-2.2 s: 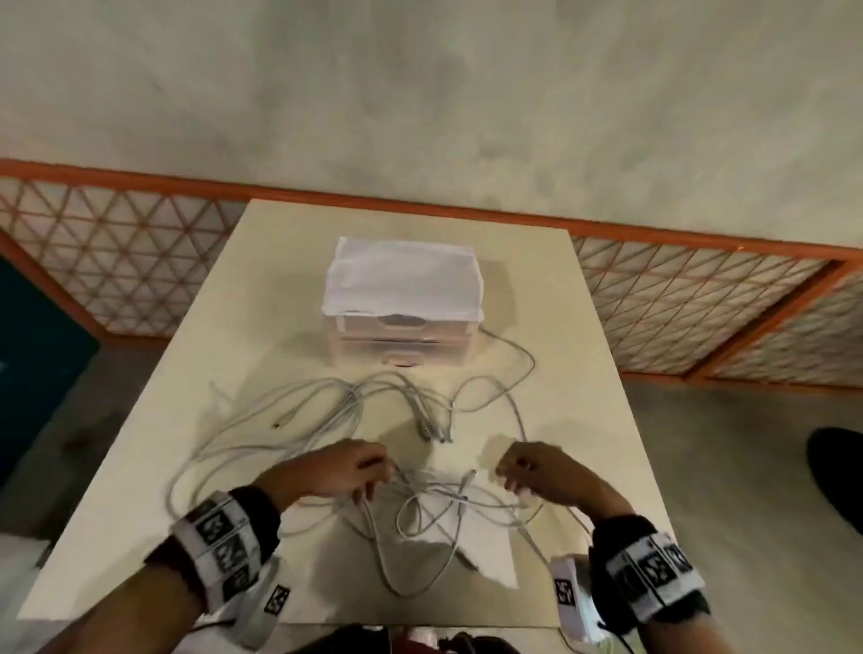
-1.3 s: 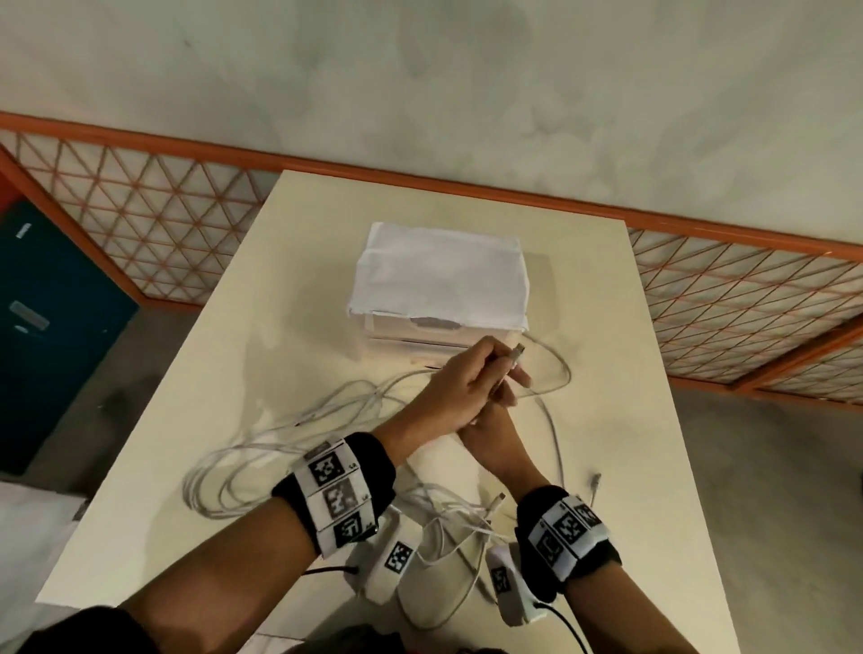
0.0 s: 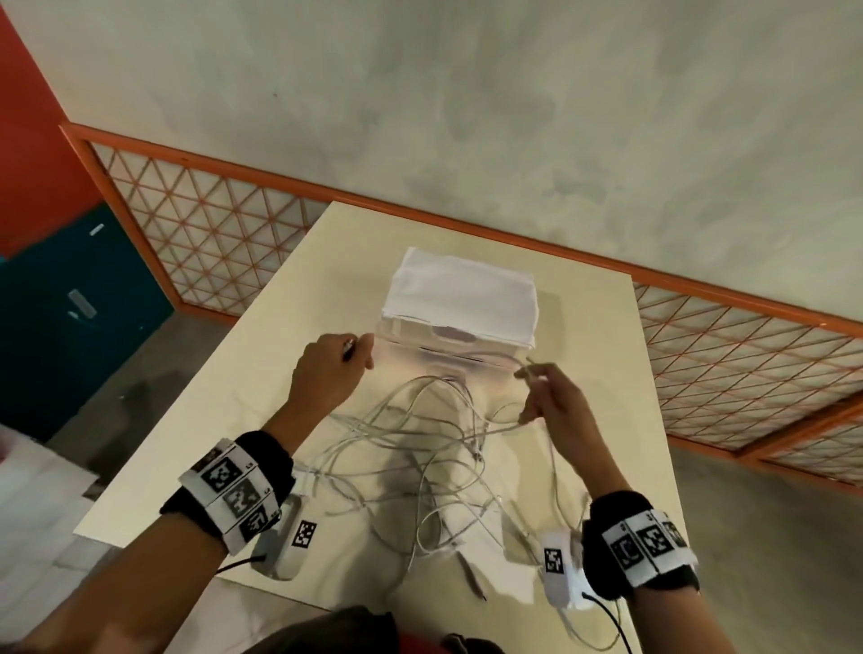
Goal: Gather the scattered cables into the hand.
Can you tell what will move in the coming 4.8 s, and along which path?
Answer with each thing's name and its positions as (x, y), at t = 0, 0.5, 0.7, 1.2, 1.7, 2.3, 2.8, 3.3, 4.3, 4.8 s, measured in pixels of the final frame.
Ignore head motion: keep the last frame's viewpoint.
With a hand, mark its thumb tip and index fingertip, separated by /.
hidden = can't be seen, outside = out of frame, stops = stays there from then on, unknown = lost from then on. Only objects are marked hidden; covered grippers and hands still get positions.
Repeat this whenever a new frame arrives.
bunch of white cables: (425, 445) (427, 448) (431, 435) (441, 412) (444, 458) (434, 455) (441, 465) (436, 454) (437, 454) (444, 466)
left hand: (373, 336)/(371, 365) (458, 339)/(455, 360) (455, 296)/(450, 327) (388, 359)/(390, 385) (400, 338)/(412, 321) (415, 322)/(392, 359) (419, 404)/(369, 421) (432, 381)/(386, 402) (440, 429)/(415, 417) (466, 380)/(455, 383)
right hand: (530, 377)/(516, 380) (472, 341)/(468, 343) (467, 395)/(466, 404) (503, 300)/(487, 318) (488, 316)/(475, 313) (527, 401)/(511, 416) (549, 433)/(563, 439) (479, 518)/(474, 507) (466, 553)/(465, 547) (458, 414)/(460, 411)

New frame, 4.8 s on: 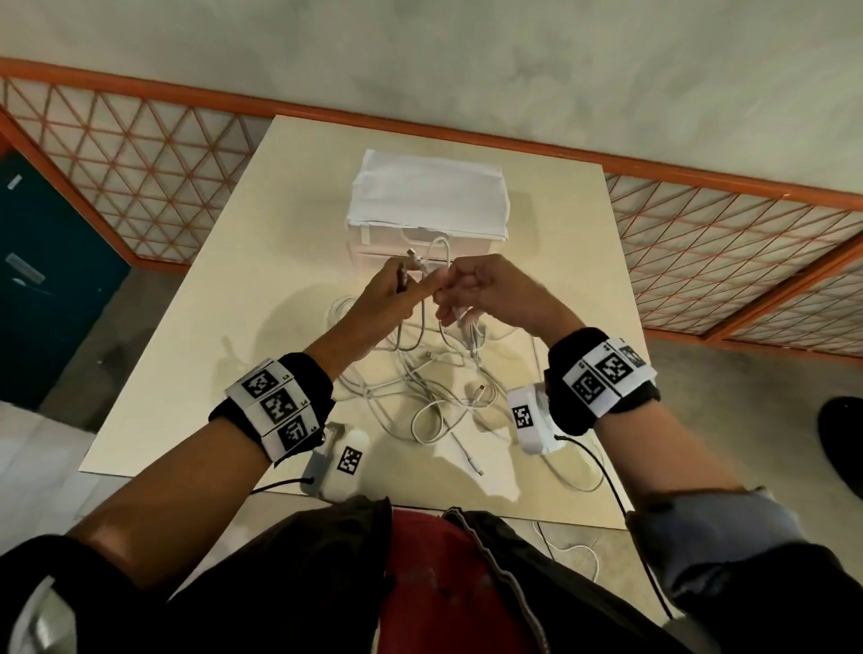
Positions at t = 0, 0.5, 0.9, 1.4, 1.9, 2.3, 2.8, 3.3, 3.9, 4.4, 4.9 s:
bunch of white cables: (429, 353) (414, 342) (415, 325) (407, 343) (418, 329) (416, 327) (409, 324) (435, 311) (417, 311) (428, 302) (433, 326)
left hand: (441, 266)/(431, 273) (405, 207)/(410, 229) (355, 139)/(364, 185) (421, 266)/(406, 276) (315, 197)/(314, 227) (378, 269)/(355, 217) (333, 183)/(332, 225) (357, 295)/(336, 277) (351, 173)/(350, 210) (317, 273)/(306, 286) (425, 304)/(423, 273)
right hand: (437, 302)/(439, 300) (393, 288)/(397, 259) (413, 338)/(437, 352) (421, 282)/(458, 303) (487, 239)/(480, 276) (438, 234)/(446, 246) (462, 212)/(480, 272) (472, 201)/(492, 221) (460, 214)/(485, 285) (508, 184)/(510, 217) (414, 257)/(429, 268)

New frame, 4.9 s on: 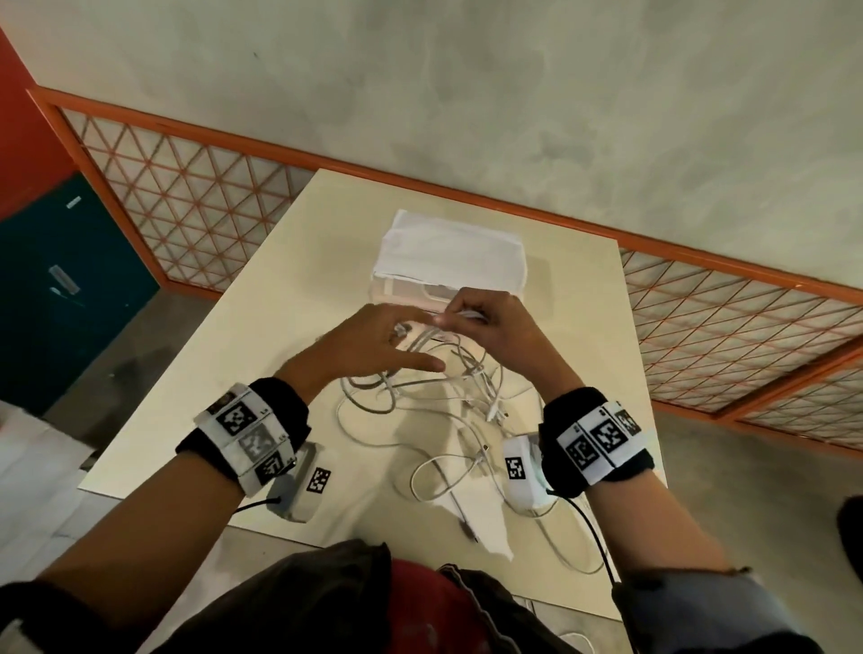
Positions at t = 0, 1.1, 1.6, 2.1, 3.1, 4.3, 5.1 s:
bunch of white cables: (445, 384) (412, 374) (387, 382) (390, 388) (393, 396) (374, 384) (418, 388)
left hand: (440, 362)/(440, 332) (342, 284)/(300, 322) (341, 318)/(308, 351) (349, 346)/(318, 381) (384, 388)/(364, 351) (336, 268)/(321, 255) (397, 374)/(381, 336)
right hand: (434, 317)/(446, 328) (439, 358)/(453, 334) (452, 478)/(430, 468) (472, 481)/(448, 471) (389, 303)/(393, 294) (374, 420)/(379, 389) (398, 352)/(422, 368)

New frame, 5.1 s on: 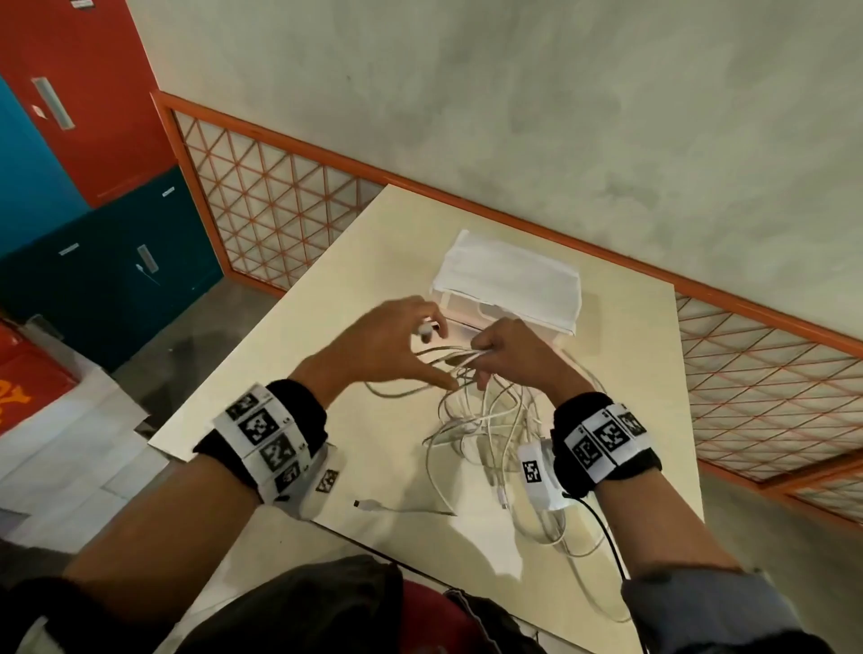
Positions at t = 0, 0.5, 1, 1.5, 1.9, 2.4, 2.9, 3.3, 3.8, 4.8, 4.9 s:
bunch of white cables: (472, 398) (480, 374) (462, 352) (470, 352) (476, 356) (480, 391) (476, 361) (449, 341) (439, 351) (457, 354) (464, 367)
left hand: (454, 382)/(443, 344) (425, 286)/(418, 293) (385, 217)/(379, 227) (455, 260)/(456, 266) (340, 227)/(340, 234) (441, 297)/(452, 289) (420, 222)/(408, 251) (416, 187)/(412, 220) (360, 188)/(367, 217) (442, 293)/(452, 288) (461, 312)/(459, 328)
right hand: (458, 361)/(477, 380) (474, 352)/(476, 338) (487, 413)/(500, 399) (450, 316)/(468, 278) (468, 349)/(470, 375) (454, 317)/(460, 352) (468, 341)/(454, 332) (422, 355)/(424, 337) (431, 397)/(430, 374) (461, 310)/(460, 332) (462, 300)/(463, 323)

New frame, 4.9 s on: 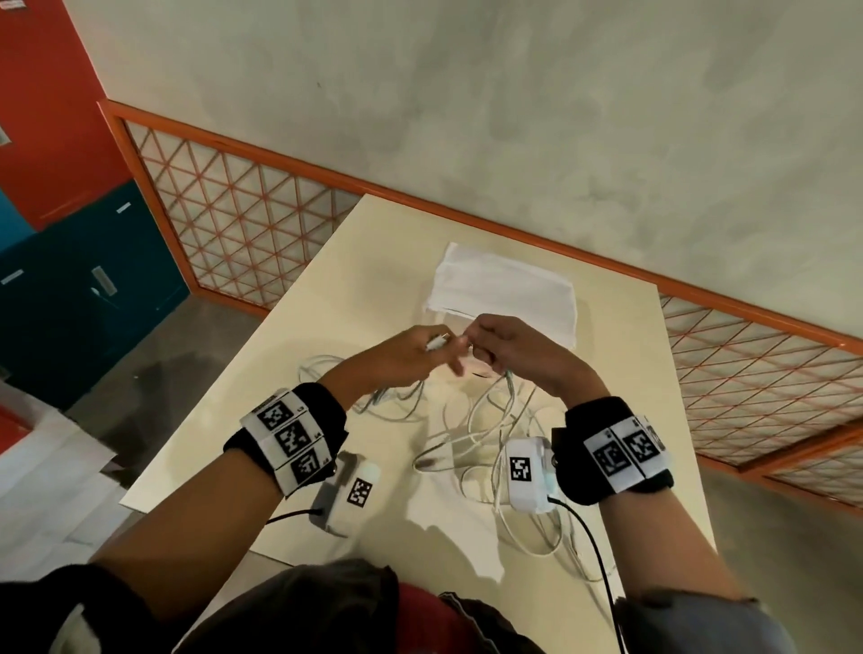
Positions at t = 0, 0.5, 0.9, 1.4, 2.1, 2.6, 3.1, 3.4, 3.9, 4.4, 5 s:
bunch of white cables: (472, 398) (466, 371) (460, 376) (456, 376) (415, 419) (414, 421) (418, 421) (416, 417) (421, 415) (435, 399) (438, 389)
left hand: (466, 339)/(463, 355) (439, 270)/(425, 300) (427, 244)/(413, 275) (422, 256)/(406, 288) (420, 350)/(404, 352) (411, 370)/(400, 375) (411, 372)/(397, 380) (408, 370)/(395, 379) (417, 375)/(395, 379) (445, 354)/(426, 316) (437, 298)/(445, 327)
right hand: (465, 326)/(467, 350) (488, 392)/(477, 410) (500, 424)/(508, 415) (534, 444)/(532, 446) (532, 508)/(522, 491) (525, 483)/(521, 481) (531, 475)/(528, 462) (521, 479)/(516, 475) (530, 393)/(530, 399) (460, 314)/(450, 339) (437, 283)/(447, 289)

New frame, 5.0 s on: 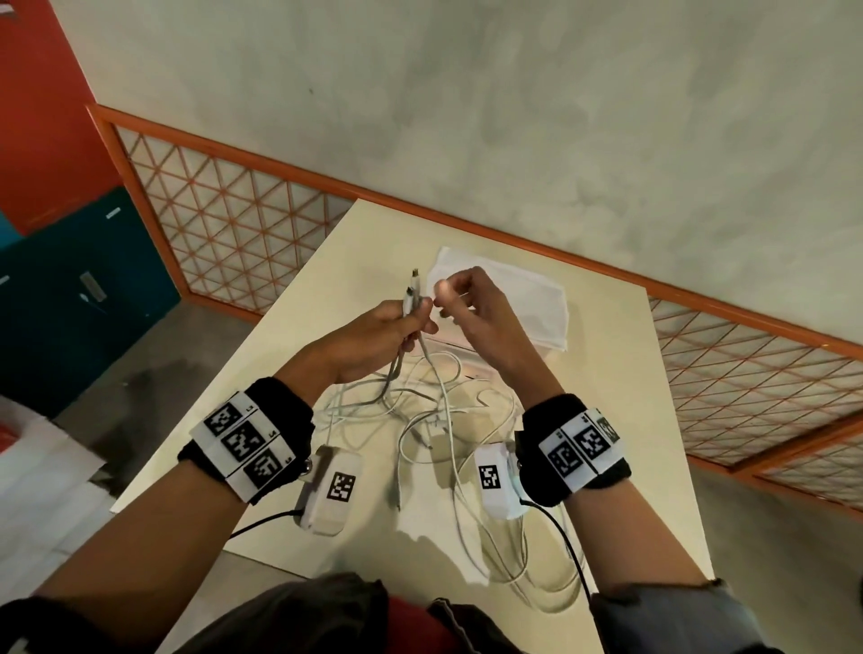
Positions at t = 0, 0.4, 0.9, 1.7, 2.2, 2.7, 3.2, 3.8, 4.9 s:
bunch of white cables: (431, 391) (413, 379) (421, 400) (453, 390) (462, 350) (463, 376) (473, 381) (474, 363) (455, 366)
left hand: (431, 301)/(438, 330) (413, 241)/(415, 275) (427, 372)/(424, 328) (448, 334)/(441, 347) (355, 250)/(359, 269) (413, 315)/(409, 290) (447, 265)/(445, 288) (353, 264)/(349, 298) (447, 265)/(422, 299)
right hand: (430, 286)/(440, 293) (371, 368)/(375, 379) (431, 393)/(447, 412) (475, 300)/(468, 344) (490, 340)/(505, 386) (484, 333)/(487, 372) (457, 380)/(477, 392) (503, 402)/(511, 409) (511, 441)/(513, 443)

